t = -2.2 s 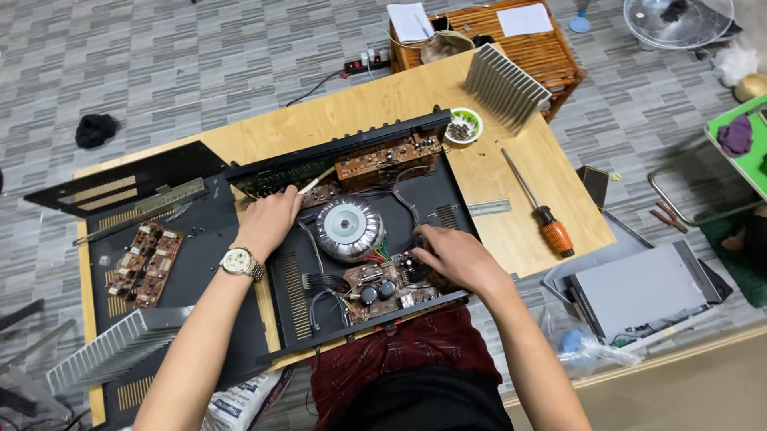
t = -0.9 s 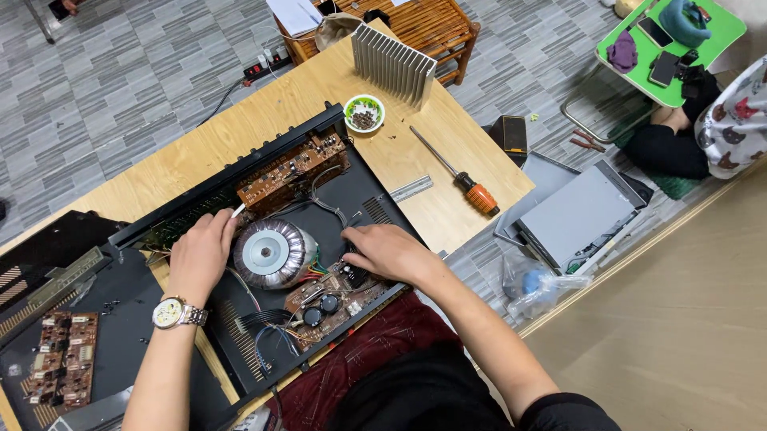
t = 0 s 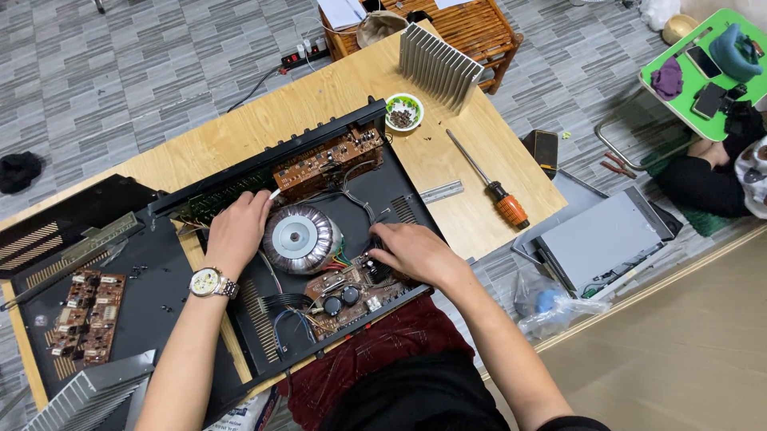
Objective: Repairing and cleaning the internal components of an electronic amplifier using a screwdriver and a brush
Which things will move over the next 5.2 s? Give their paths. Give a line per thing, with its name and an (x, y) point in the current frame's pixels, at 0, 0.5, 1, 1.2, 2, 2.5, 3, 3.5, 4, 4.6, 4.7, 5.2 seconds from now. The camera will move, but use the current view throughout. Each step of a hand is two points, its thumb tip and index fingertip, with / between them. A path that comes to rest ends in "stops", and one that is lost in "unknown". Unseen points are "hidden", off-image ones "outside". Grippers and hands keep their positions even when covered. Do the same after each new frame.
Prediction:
white toothbrush with yellowish head: (276, 194) (267, 200) (259, 205) (251, 213) (363, 272) (347, 281) (352, 265) (358, 273) (341, 298) (349, 279) (343, 277) (343, 268)
left hand: (270, 203)/(270, 199) (280, 187)/(276, 192) (246, 220)/(241, 224) (234, 229)/(231, 233) (345, 298)/(339, 292) (335, 296)/(327, 301) (336, 305)/(330, 307) (336, 303)/(332, 299) (332, 303)/(331, 285) (331, 303)/(327, 292) (332, 306)/(328, 294) (333, 305)/(328, 306)
right hand: (374, 252)/(375, 238) (373, 253)/(371, 234) (374, 254)/(369, 237) (371, 257)/(367, 239) (383, 269)/(369, 251) (367, 263)/(357, 266) (357, 284)/(354, 272) (341, 295)/(336, 279) (328, 301)/(327, 277) (314, 303)/(321, 282) (316, 299)/(322, 276) (320, 292)/(332, 272)

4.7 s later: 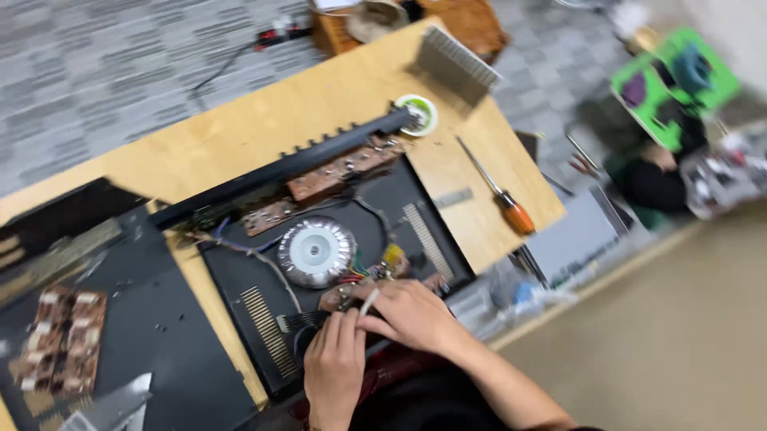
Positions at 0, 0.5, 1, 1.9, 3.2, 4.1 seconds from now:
white toothbrush with yellowish head: (373, 295) (377, 288) (380, 304) (258, 249) (274, 216) (288, 204)
left hand: (363, 326)/(358, 313) (370, 327)/(362, 328) (359, 333)/(364, 309) (255, 263)/(239, 279) (260, 229)/(252, 231) (276, 218)/(269, 219)
right hand: (356, 323)/(354, 296) (361, 316)/(365, 291) (364, 336)/(368, 309) (283, 306)/(287, 293) (295, 279)/(283, 253) (298, 278)/(289, 260)

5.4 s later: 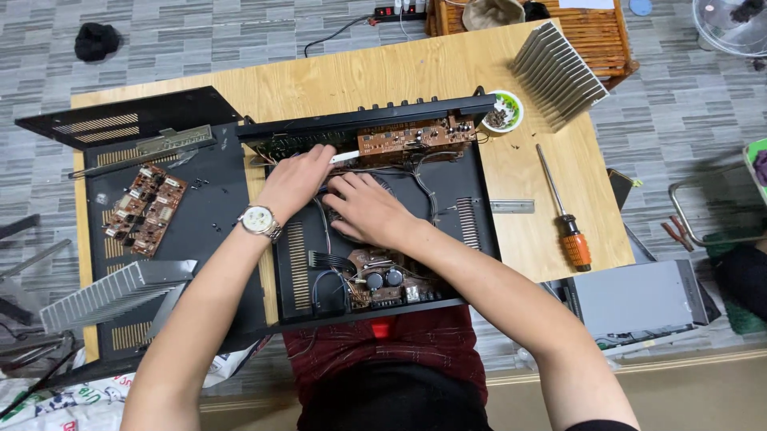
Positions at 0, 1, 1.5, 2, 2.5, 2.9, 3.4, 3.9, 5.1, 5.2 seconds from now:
white toothbrush with yellowish head: (345, 157) (328, 159) (350, 155) (323, 164) (349, 151) (329, 154) (350, 153) (304, 167) (339, 192) (340, 195)
left hand: (329, 166)/(328, 159) (305, 173)/(303, 172) (339, 163)/(334, 165) (295, 178)/(296, 177) (331, 159)/(334, 159) (303, 168)/(301, 167) (333, 164)/(332, 157) (268, 187)/(272, 178) (320, 246)/(336, 251) (336, 252)/(347, 256)
right hand: (335, 224)/(331, 203) (335, 224)/(332, 203) (335, 225)/(331, 202) (335, 224)/(331, 203) (336, 223)/(335, 204) (336, 221)/(335, 204) (337, 221)/(339, 205) (336, 223)/(335, 205) (322, 233)/(318, 212) (324, 225)/(320, 213)

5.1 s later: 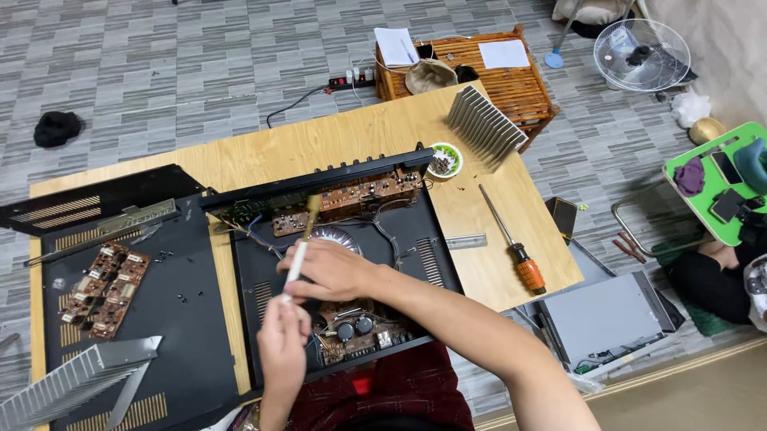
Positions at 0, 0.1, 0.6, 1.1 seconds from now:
white toothbrush with yellowish head: (301, 249) (302, 252) (278, 276) (281, 268)
left hand: (287, 304)/(303, 306) (303, 307)/(315, 310) (340, 325)/(335, 320) (272, 377)/(268, 367)
right hand: (286, 290)/(282, 270) (287, 282)/(285, 272) (296, 270)/(307, 271) (301, 270)/(305, 266)

